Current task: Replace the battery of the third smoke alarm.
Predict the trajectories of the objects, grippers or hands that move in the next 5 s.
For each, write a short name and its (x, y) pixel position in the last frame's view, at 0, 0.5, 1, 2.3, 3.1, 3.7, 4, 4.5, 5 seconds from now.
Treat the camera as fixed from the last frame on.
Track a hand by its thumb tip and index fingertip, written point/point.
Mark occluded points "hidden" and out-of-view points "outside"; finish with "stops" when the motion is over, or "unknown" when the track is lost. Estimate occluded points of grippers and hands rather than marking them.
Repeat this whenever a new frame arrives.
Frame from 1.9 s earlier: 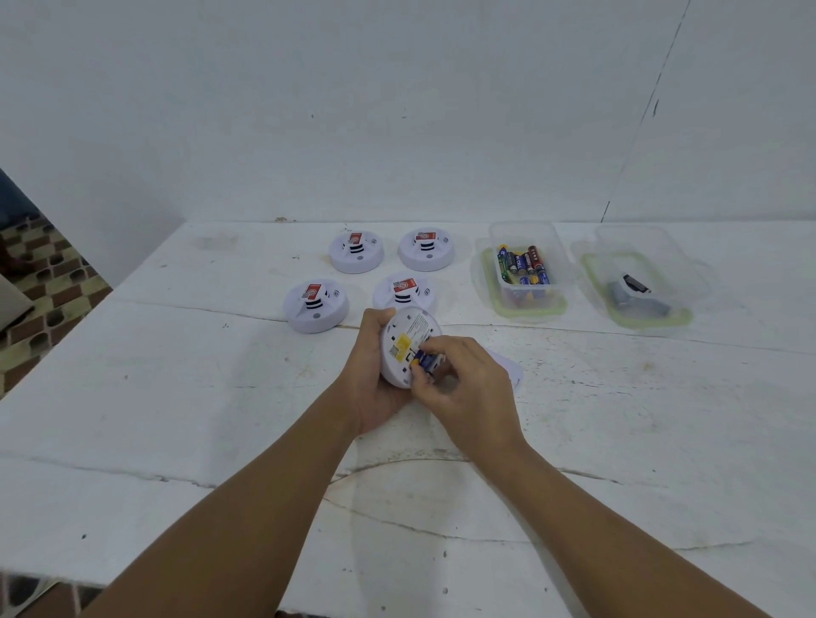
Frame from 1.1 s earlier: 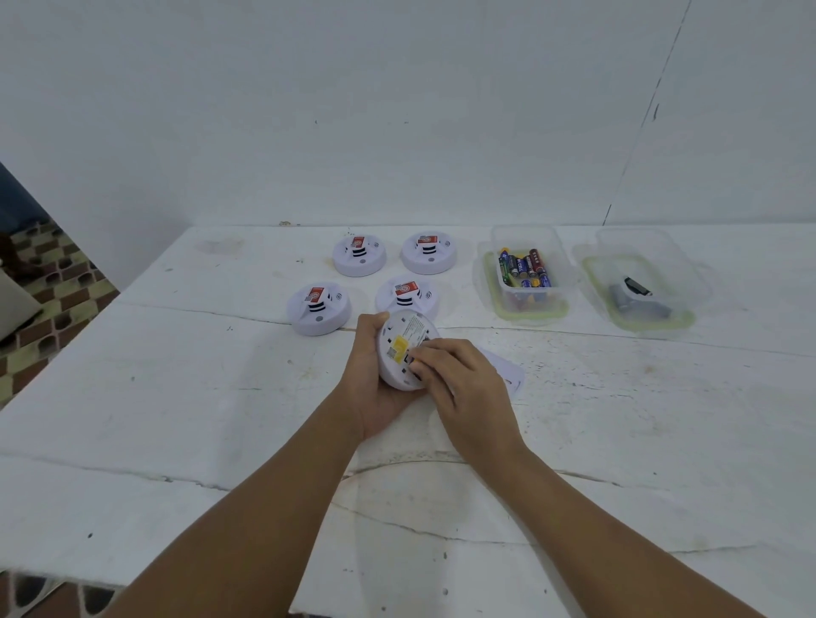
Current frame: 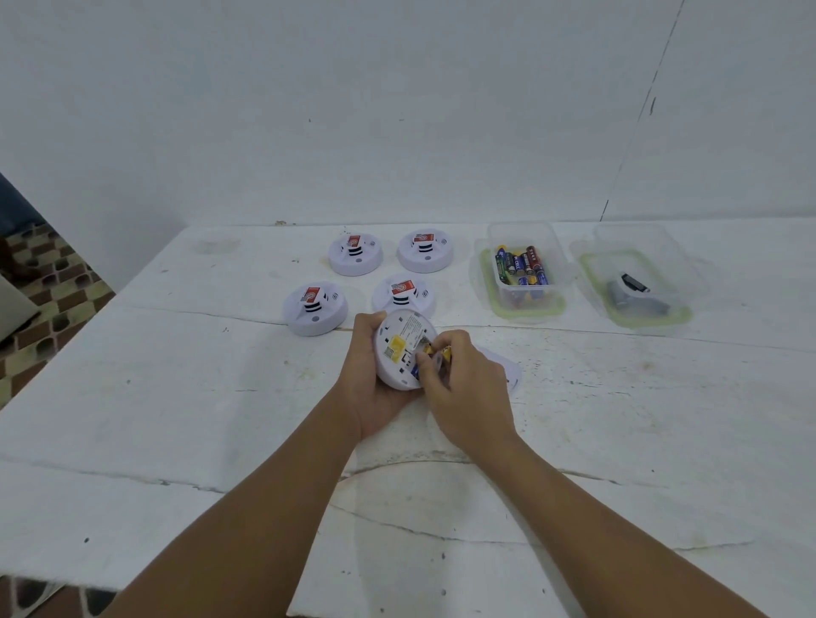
white round smoke alarm: (404, 349) (405, 350) (408, 350) (559, 277) (465, 304) (461, 312) stops
old blue and yellow batteries: (433, 357) (435, 357) (438, 354) (644, 252) hidden hidden hidden hidden hidden
blue and yellow AA battery: hidden hidden hidden hidden hidden hidden hidden (519, 274) (487, 235)
left hand: (390, 320)/(430, 330) (389, 319)/(430, 329) (395, 318)/(435, 328) (560, 237)/(574, 253) (449, 263)/(486, 277) (450, 272)/(488, 288) stops
right hand: (420, 352)/(435, 357) (418, 354)/(436, 355) (434, 347)/(433, 333) (647, 259)/(635, 273) (566, 247)/(558, 245) (548, 272)/(535, 275) (535, 273)/(514, 280) (531, 275)/(531, 284) (490, 247)/(497, 238)

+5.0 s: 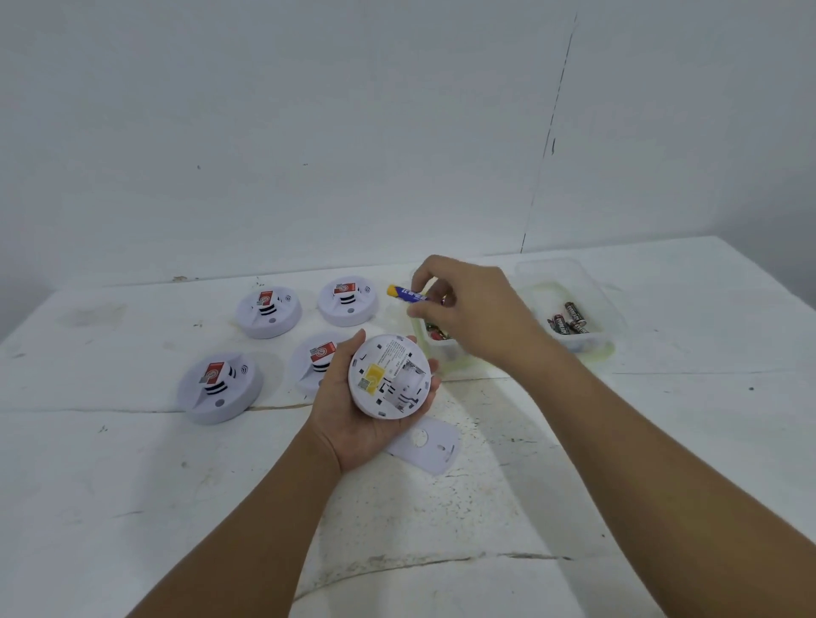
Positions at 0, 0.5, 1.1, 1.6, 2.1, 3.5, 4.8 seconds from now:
blue and yellow AA battery: (405, 294) (412, 378) (408, 384) (404, 390) (405, 390) (393, 396) (403, 385)
right hand: (411, 307)/(417, 297) (428, 371)/(426, 365) (426, 378)/(425, 374) (423, 380)/(423, 377) (424, 380)/(423, 378) (399, 413)/(391, 373) (398, 405)/(403, 378)

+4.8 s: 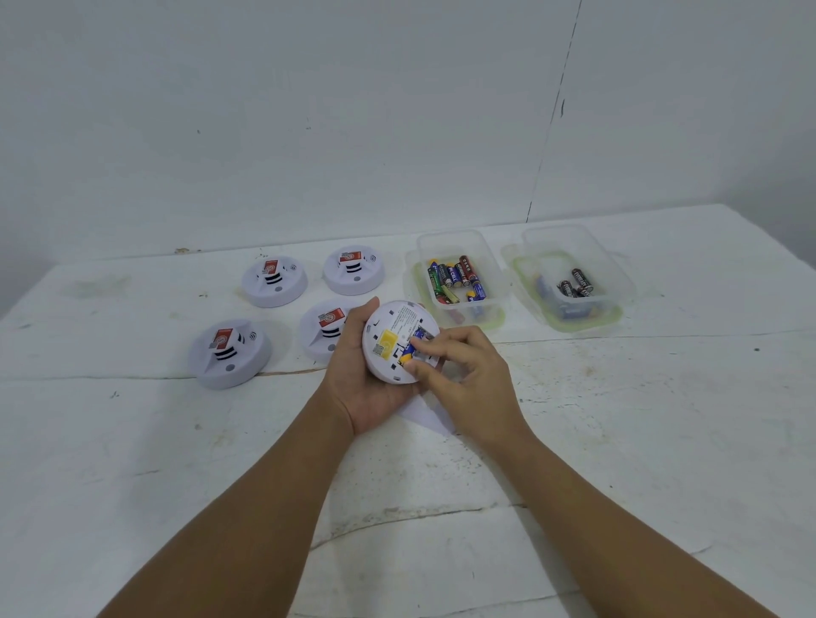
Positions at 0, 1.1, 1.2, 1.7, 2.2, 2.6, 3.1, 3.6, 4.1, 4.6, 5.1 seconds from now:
blue and yellow AA battery: hidden hidden hidden (456, 280) (430, 331) (425, 352) stops
right hand: (409, 366)/(413, 339) (482, 282)/(470, 279) (483, 282)/(475, 279) (459, 268)/(464, 261) (432, 328)/(443, 314) (441, 346)/(439, 333) (441, 348)/(435, 333) (441, 347)/(436, 335) (449, 338)/(438, 337) (440, 334)/(435, 332) (432, 349)/(434, 336)

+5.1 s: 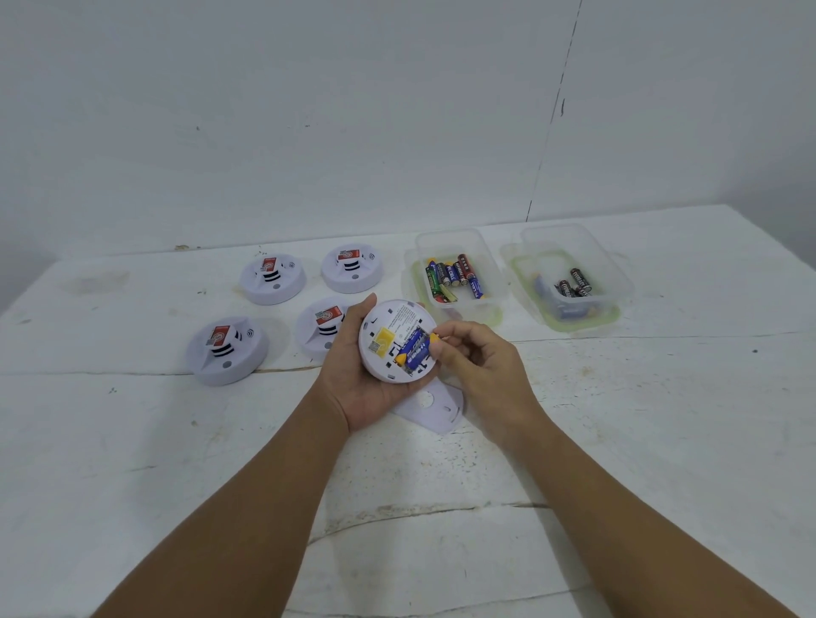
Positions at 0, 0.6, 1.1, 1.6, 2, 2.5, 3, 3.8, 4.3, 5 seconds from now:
white round smoke alarm: (398, 340) (398, 340) (399, 341) (399, 340) (398, 342) (395, 343) (383, 334) (345, 379) (347, 386) (349, 385)
white plastic mounting plate: (430, 405) (430, 405) (430, 405) (430, 405) (430, 405) (430, 405) (407, 397) (383, 364) (345, 388) (347, 384)
blue and yellow AA battery: (409, 345) (410, 345) (410, 345) (410, 344) (409, 347) (403, 349) (394, 336) (354, 391) hidden hidden
blue and yellow AA battery: (421, 353) (420, 352) (420, 351) (420, 352) (418, 356) (410, 360) (403, 344) (363, 400) hidden hidden
left hand: (379, 302)/(423, 317) (380, 302)/(430, 318) (379, 302)/(432, 319) (380, 302)/(424, 315) (381, 303)/(425, 317) (375, 305)/(419, 315) (362, 297)/(397, 304) (322, 333)/(372, 333) (340, 340)/(378, 350) (340, 340)/(377, 345)
right hand: (428, 347)/(431, 335) (422, 354)/(432, 333) (422, 353)/(433, 335) (436, 344)/(437, 339) (431, 347)/(435, 348) (420, 356)/(418, 350) (407, 388)/(417, 347) (365, 384)/(389, 329) (321, 404)/(335, 343) (319, 401)/(338, 342)

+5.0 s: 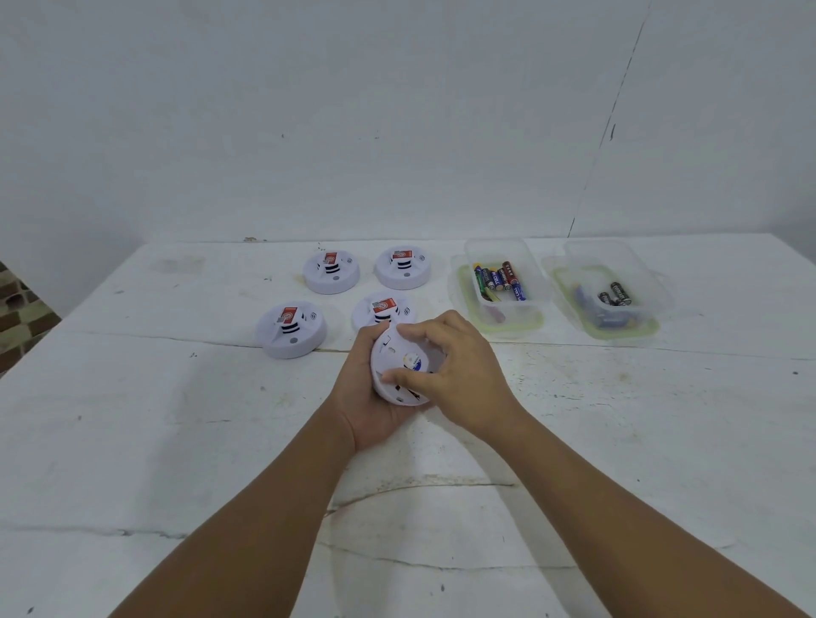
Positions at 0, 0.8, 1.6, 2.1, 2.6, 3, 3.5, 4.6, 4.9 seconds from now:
white round smoke alarm: (404, 366) (422, 357) (428, 361) (432, 371) stops
white plastic mounting plate: (408, 361) (442, 360) hidden hidden hidden hidden hidden hidden hidden
left hand: (400, 325)/(431, 333) (411, 307)/(443, 325) (390, 343)/(410, 343) (393, 351)/(406, 338) (396, 354)/(406, 339) (397, 353)/(405, 337) (398, 355)/(407, 338) (400, 354)/(411, 340) (402, 354)/(414, 338)
right hand: (381, 374)/(398, 326) (419, 341)/(436, 323) (431, 401)/(435, 339) (432, 410)/(445, 345) (435, 413)/(455, 337) (435, 411)/(455, 333) (436, 412)/(458, 333) (436, 413)/(458, 335) (440, 410)/(451, 341)

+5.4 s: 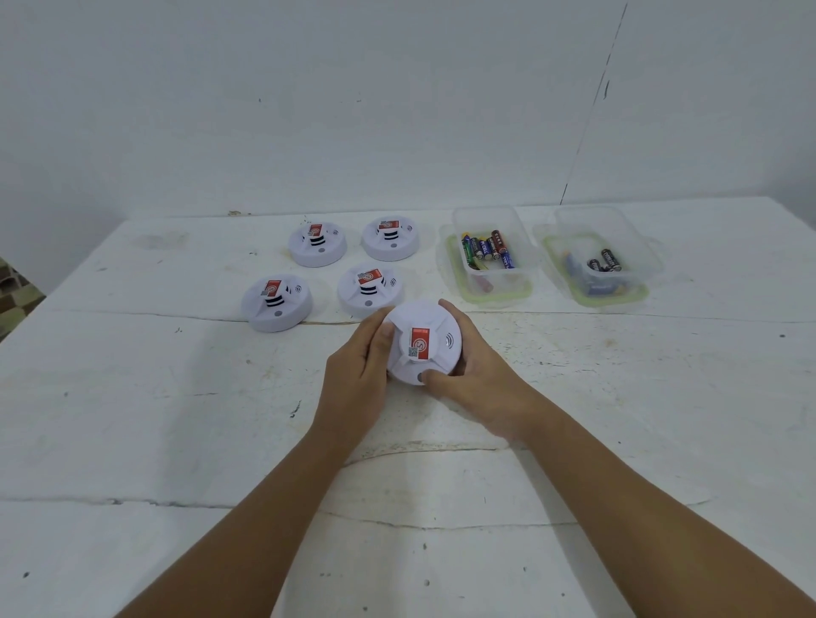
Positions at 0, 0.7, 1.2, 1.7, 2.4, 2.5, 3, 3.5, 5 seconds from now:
right hand: (422, 380)/(439, 306) (426, 380)/(437, 308) (421, 379)/(435, 305) (420, 380)/(429, 309) (425, 366)/(425, 312) stops

